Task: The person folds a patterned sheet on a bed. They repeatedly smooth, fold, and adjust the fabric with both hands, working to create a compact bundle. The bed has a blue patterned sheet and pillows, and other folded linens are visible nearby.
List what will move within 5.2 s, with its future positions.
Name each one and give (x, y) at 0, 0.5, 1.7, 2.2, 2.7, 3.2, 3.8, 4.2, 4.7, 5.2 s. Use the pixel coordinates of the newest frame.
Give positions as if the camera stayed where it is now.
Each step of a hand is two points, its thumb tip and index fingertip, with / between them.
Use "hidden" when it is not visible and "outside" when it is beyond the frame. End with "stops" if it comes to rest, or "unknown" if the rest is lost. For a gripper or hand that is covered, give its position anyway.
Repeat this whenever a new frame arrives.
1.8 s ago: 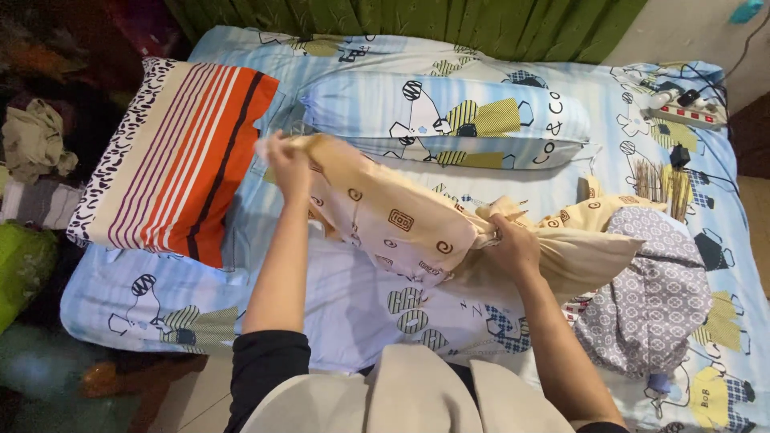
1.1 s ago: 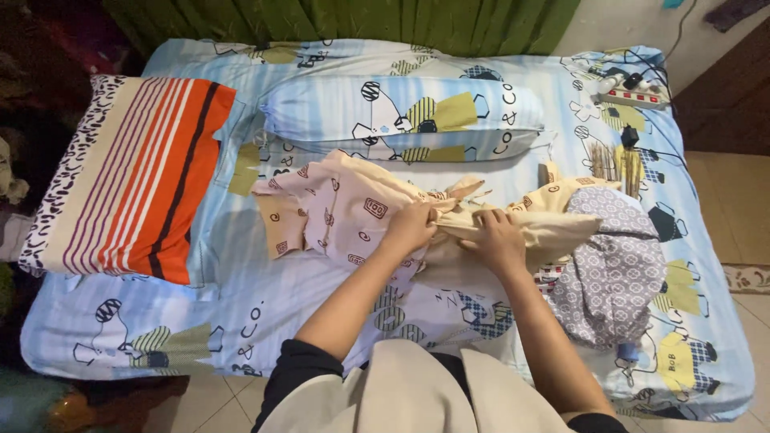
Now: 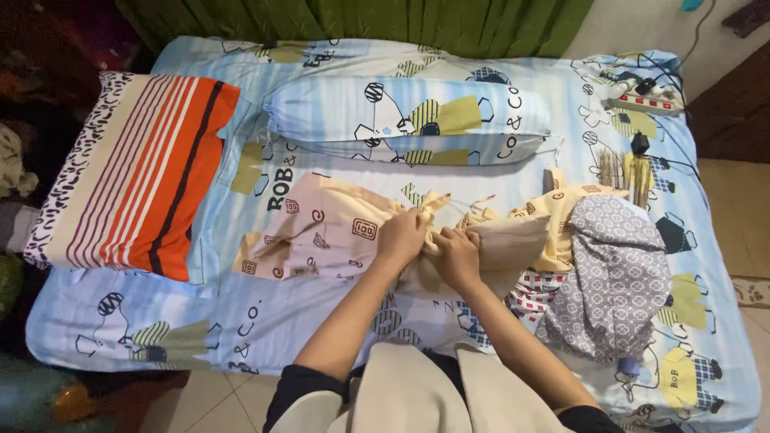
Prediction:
cream pillowcase with brown motifs: (337, 229) (341, 232) (352, 229) (356, 232) (361, 235) (358, 241) (327, 231) (316, 240) (309, 246) (290, 223)
plain tan pillow: (481, 250) (488, 245) (456, 249) (459, 249) (464, 254) (461, 258) (481, 238) (453, 256) (451, 263) (434, 252)
left hand: (424, 221)/(419, 227) (435, 254)/(431, 239) (408, 257)/(402, 247) (412, 273)/(409, 269) (419, 298)/(413, 293) (398, 307)/(389, 306) (428, 217)/(426, 214) (385, 217)/(384, 214) (394, 217)/(393, 218) (369, 223)/(357, 225)
right hand: (425, 256)/(433, 245) (434, 242)/(441, 215) (427, 239)/(427, 217) (436, 278)/(439, 281) (432, 301)/(438, 283) (438, 304)/(430, 283) (436, 230)/(436, 226) (429, 270)/(418, 245) (419, 280)/(403, 246) (407, 235)/(406, 208)

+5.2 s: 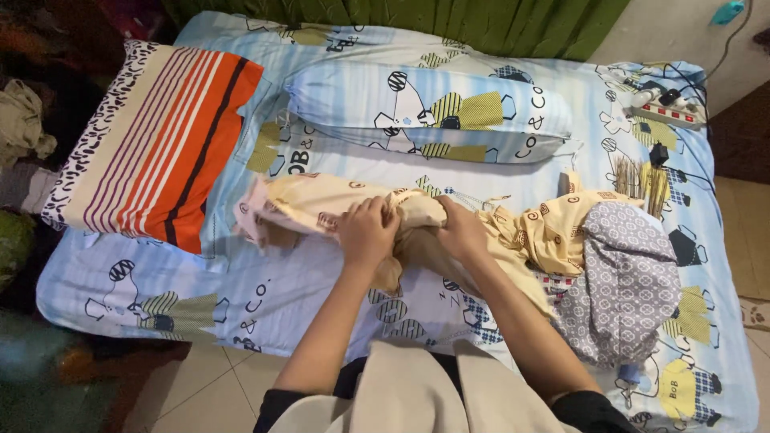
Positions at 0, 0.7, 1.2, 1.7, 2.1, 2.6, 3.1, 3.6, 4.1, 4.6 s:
cream pillowcase with brown motifs: (319, 207) (326, 211) (334, 209) (334, 213) (342, 204) (343, 201) (342, 210) (342, 205) (366, 217) (380, 199)
plain tan pillow: (457, 247) (465, 251) (471, 246) (460, 243) (476, 241) (483, 232) (470, 239) (484, 241) (498, 234) (538, 224)
left hand: (395, 213)/(384, 215) (406, 213)/(406, 207) (424, 207)/(421, 213) (409, 220)/(402, 205) (435, 199)/(428, 203) (447, 190)/(446, 187) (405, 200)/(413, 177) (406, 196)/(412, 183) (344, 220)/(352, 178) (316, 167)/(303, 172)
right hand: (431, 229)/(432, 202) (420, 224)/(412, 207) (422, 216)/(431, 208) (436, 237)/(454, 204) (452, 225)/(451, 219) (455, 213)/(452, 201) (440, 213)/(433, 211) (433, 221)/(429, 221) (428, 217)/(440, 195) (469, 193)/(486, 188)

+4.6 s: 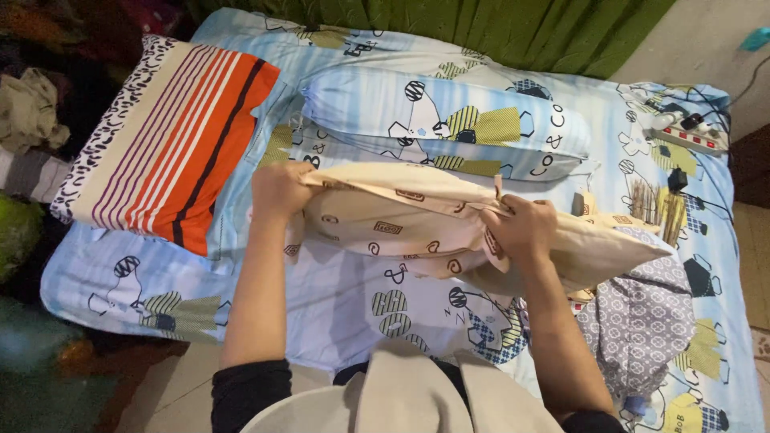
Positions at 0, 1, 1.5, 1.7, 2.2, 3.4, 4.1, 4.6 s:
cream pillowcase with brown motifs: (391, 213) (378, 217) (365, 195) (345, 198) (369, 224) (368, 230) (377, 213) (369, 200)
plain tan pillow: (553, 249) (515, 282) (483, 271) (475, 265) (479, 280) (475, 273) (481, 281) (466, 272)
left hand: (328, 177)/(314, 183) (451, 227)/(451, 220) (445, 216)/(442, 208) (423, 213)/(420, 210) (442, 223)/(432, 215) (400, 297)/(393, 289) (441, 262)/(437, 261) (384, 268)/(373, 244)
right hand: (483, 211)/(501, 207) (495, 278)/(504, 264) (463, 258)/(470, 250) (451, 255)/(463, 247) (477, 237)/(475, 227) (439, 331)/(437, 284) (416, 284)/(415, 274) (416, 275)/(418, 246)

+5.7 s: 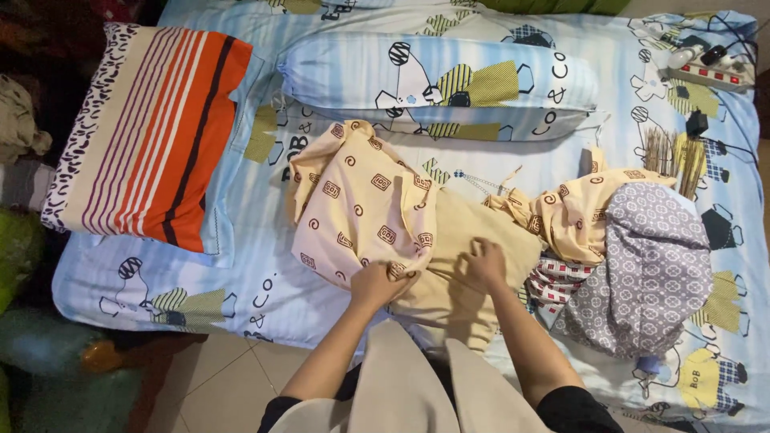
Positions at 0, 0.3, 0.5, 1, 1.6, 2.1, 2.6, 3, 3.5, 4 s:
cream pillowcase with brown motifs: (361, 207) (355, 208) (360, 207) (362, 190) (354, 178) (369, 114) (350, 133) (389, 119) (388, 125) (403, 129)
plain tan pillow: (463, 265) (460, 269) (461, 267) (461, 241) (455, 226) (502, 212) (485, 221) (499, 229) (456, 246) (486, 261)
left hand: (410, 281)/(390, 279) (433, 278)/(410, 244) (426, 272)/(413, 247) (430, 219)/(401, 197) (430, 159)/(421, 145) (463, 165)/(454, 184) (424, 159)/(418, 165) (490, 218)/(473, 221) (410, 202)/(394, 179) (495, 239)/(494, 235)
right hand: (457, 256)/(473, 238) (482, 263)/(502, 248) (480, 257)/(499, 239) (461, 212)/(479, 197) (451, 196)/(453, 186) (453, 191)/(459, 182) (437, 207)/(448, 190) (449, 188)/(454, 185) (428, 213)/(443, 182) (448, 210)/(450, 200)

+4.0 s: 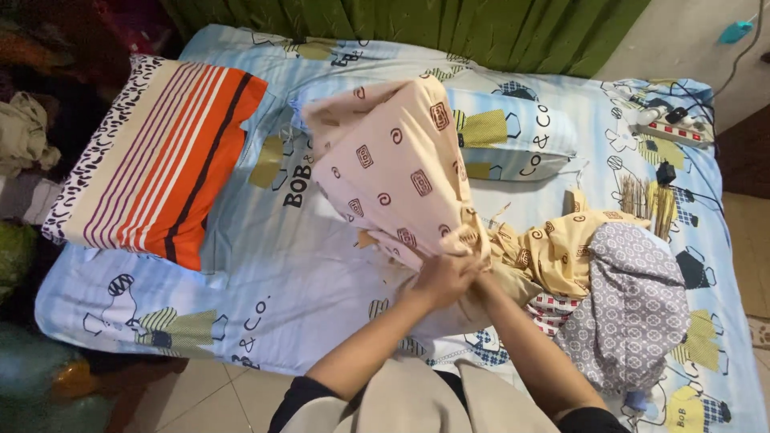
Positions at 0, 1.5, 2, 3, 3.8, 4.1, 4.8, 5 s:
cream pillowcase with brown motifs: (397, 168) (442, 149) (441, 141) (451, 151) (427, 107) (341, 144) (354, 173) (353, 170)
plain tan pillow: (469, 295) (458, 263) (443, 248) (466, 246) (519, 251) (466, 243) (457, 259) (457, 258)
left hand: (478, 273)/(477, 270) (431, 245)/(431, 233) (389, 226)/(386, 201) (413, 230)/(403, 225) (514, 206)/(491, 185) (448, 214)/(435, 201) (441, 209)/(428, 196) (444, 210)/(434, 203)
right hand: (435, 245)/(437, 236) (495, 241)/(512, 237) (450, 237)/(456, 220) (436, 262)/(435, 224) (522, 261)/(525, 242) (530, 240)/(508, 237) (500, 288)/(508, 242) (469, 258)/(480, 223)

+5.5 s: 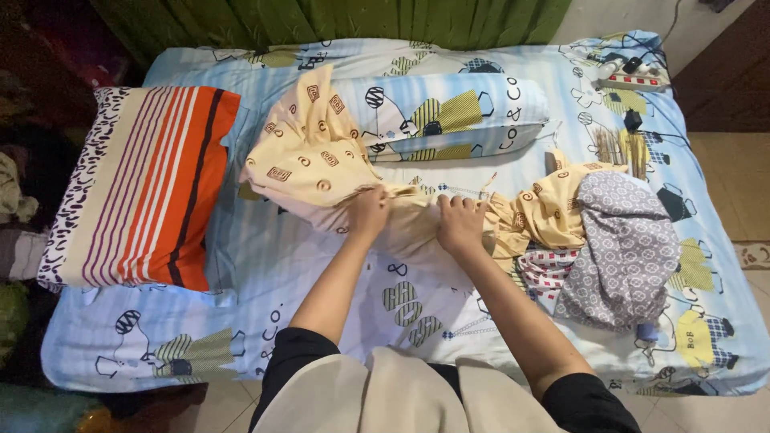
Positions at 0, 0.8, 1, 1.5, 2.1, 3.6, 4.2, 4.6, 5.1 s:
cream pillowcase with brown motifs: (310, 162) (305, 173) (302, 159) (304, 181) (293, 225) (301, 197) (307, 218) (314, 212) (324, 202)
plain tan pillow: (421, 225) (427, 246) (416, 241) (437, 236) (429, 252) (415, 248) (434, 240) (431, 231) (432, 220)
left hand: (387, 201)/(383, 199) (349, 224)/(345, 208) (361, 216)/(348, 206) (391, 180)/(386, 166) (354, 217)/(346, 208) (350, 232)/(349, 238) (383, 229)/(379, 225) (366, 243)/(366, 230) (373, 260)/(368, 262)
right hand: (441, 224)/(441, 199) (400, 221)/(418, 211) (386, 235)/(413, 223) (418, 211)/(438, 193) (388, 242)/(397, 214) (385, 204)/(395, 209) (396, 195)/(408, 184) (401, 249)/(405, 214) (406, 276)/(395, 239)

